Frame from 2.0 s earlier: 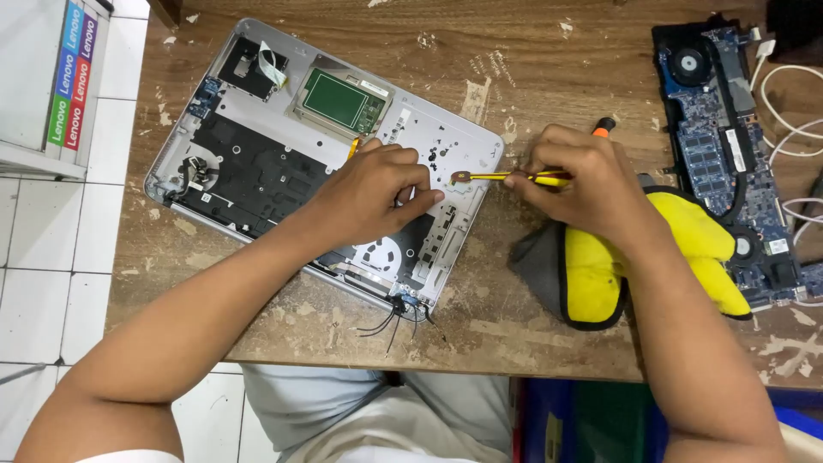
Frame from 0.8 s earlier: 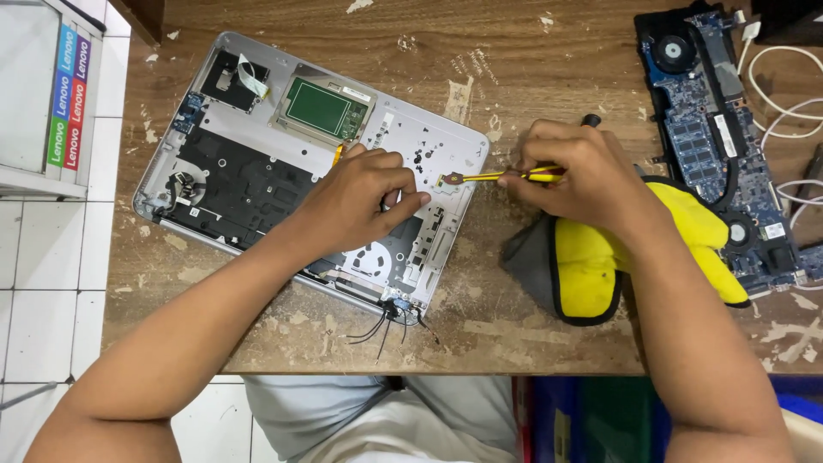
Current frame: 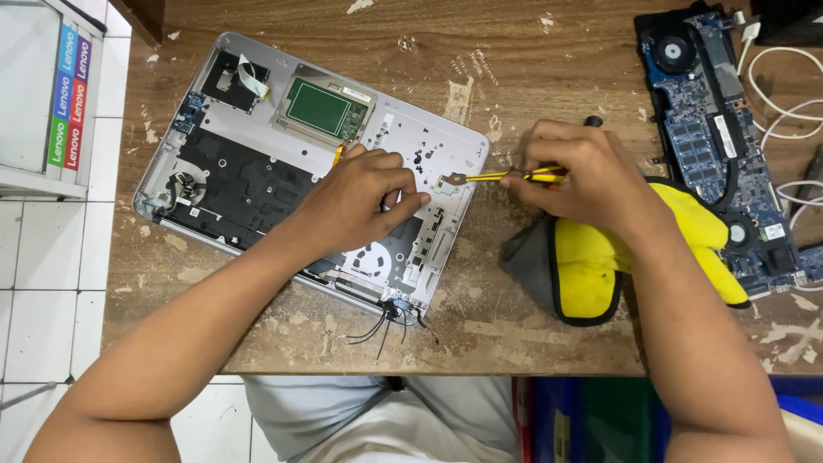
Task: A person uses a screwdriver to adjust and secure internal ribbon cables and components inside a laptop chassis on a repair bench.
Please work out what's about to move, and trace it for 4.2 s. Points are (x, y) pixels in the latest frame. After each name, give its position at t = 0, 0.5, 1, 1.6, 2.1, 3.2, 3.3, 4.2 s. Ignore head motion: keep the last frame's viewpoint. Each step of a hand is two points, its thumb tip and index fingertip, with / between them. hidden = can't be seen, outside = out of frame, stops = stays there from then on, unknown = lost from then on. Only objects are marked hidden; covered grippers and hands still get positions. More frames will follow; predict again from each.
small yellow-handled brush tool: (507, 176) (506, 177) (488, 184) (495, 174) (502, 176) (492, 176) stops
left hand: (423, 198)/(401, 209) (422, 199)/(401, 210) (422, 199)/(401, 209) (422, 198)/(401, 209) (423, 198)/(401, 210) (473, 302)/(447, 304) outside outside
right hand: (510, 185)/(534, 180) (509, 184)/(531, 179) (487, 190)/(512, 188) (494, 177)/(521, 180) (505, 182)/(531, 178) (493, 182)/(513, 180) stops

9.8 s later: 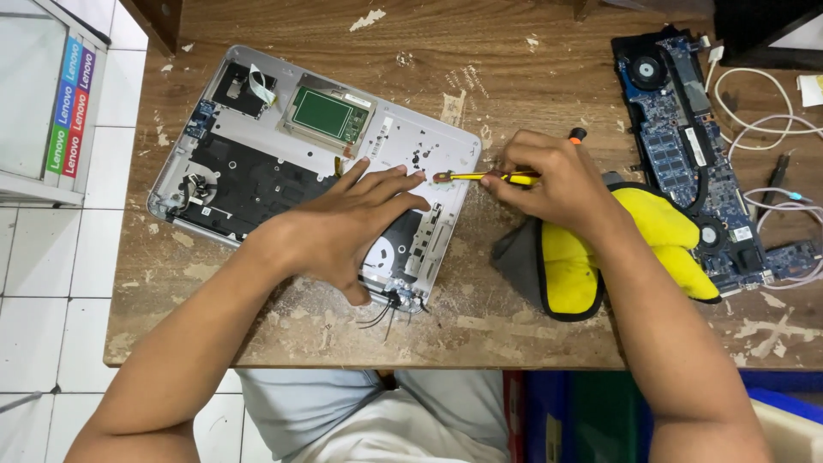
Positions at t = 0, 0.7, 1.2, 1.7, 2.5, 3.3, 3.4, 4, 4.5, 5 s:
open silver laptop chassis: (315, 176) (337, 169) stops
left hand: (361, 314)/(426, 204) (422, 296)/(448, 166) (435, 296)/(450, 166) (434, 297)/(454, 166) (433, 298)/(454, 165) (432, 298)/(454, 166) (434, 299)/(455, 167) (434, 298)/(456, 167) (431, 298)/(458, 179) (432, 298)/(458, 181)

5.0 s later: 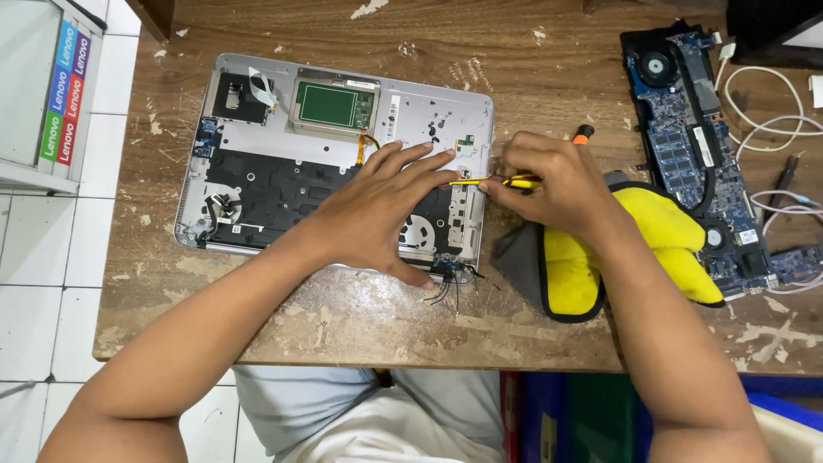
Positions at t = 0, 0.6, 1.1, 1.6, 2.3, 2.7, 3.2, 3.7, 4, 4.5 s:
left hand: (430, 297)/(459, 178) (428, 296)/(462, 178) (429, 296)/(461, 179) (429, 297)/(460, 176) (430, 296)/(461, 176) (428, 296)/(462, 173) (439, 286)/(464, 158) (445, 272)/(458, 154) (439, 222)/(449, 146) (417, 203)/(443, 151)

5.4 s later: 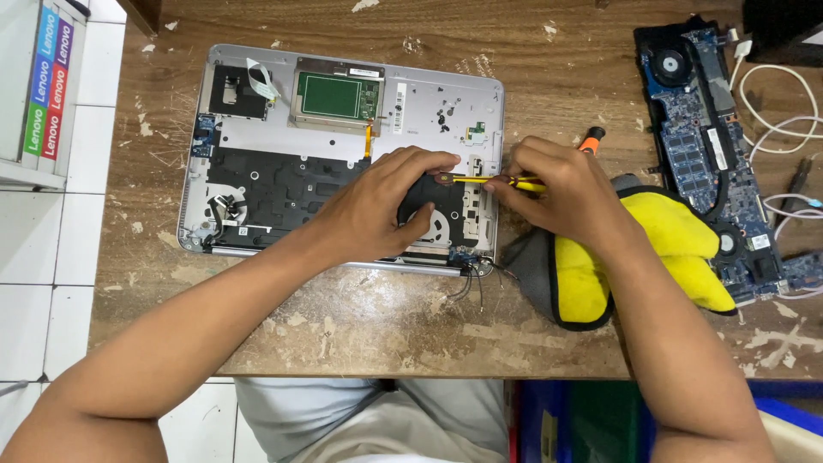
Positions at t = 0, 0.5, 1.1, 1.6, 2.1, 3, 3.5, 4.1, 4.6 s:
left hand: (423, 207)/(454, 164) (423, 200)/(448, 161) (419, 186)/(450, 155) (417, 184)/(447, 155) (421, 188)/(450, 156) (420, 180)/(448, 155) (419, 180)/(448, 161) (411, 183)/(443, 158) (414, 170)/(441, 158)

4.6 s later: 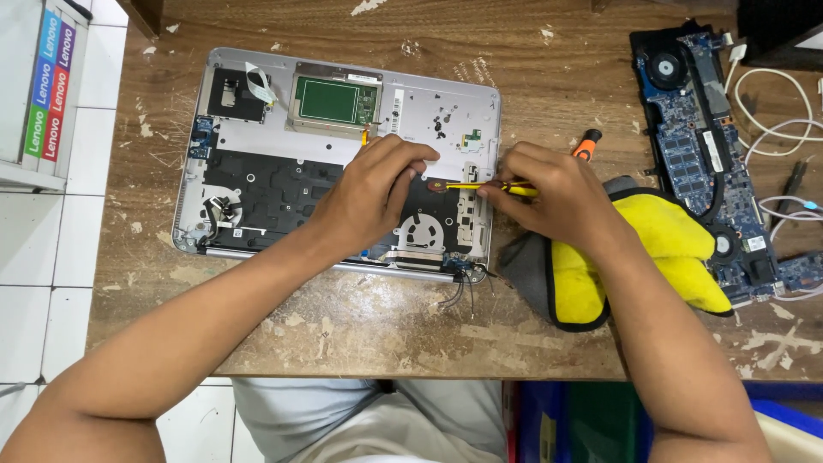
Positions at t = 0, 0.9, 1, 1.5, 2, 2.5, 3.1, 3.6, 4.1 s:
small yellow-handled brush tool: (485, 188) (466, 181) (464, 178) (453, 175) (466, 174) (477, 168) (453, 180) (438, 177) (438, 168)
left hand: (411, 171)/(438, 160) (398, 159)/(426, 159) (399, 159)/(426, 160) (392, 160)/(424, 157) (381, 171)/(421, 154) (380, 176)/(424, 156) (379, 171)/(420, 149) (371, 164)/(409, 140) (375, 160)/(408, 138)
right hand: (482, 193)/(505, 188) (471, 183)/(477, 184) (468, 180)/(475, 182) (454, 176)/(463, 180) (470, 176)/(478, 179) (480, 169)/(485, 170) (456, 178)/(459, 185) (439, 180)/(455, 182) (442, 166)/(440, 169)

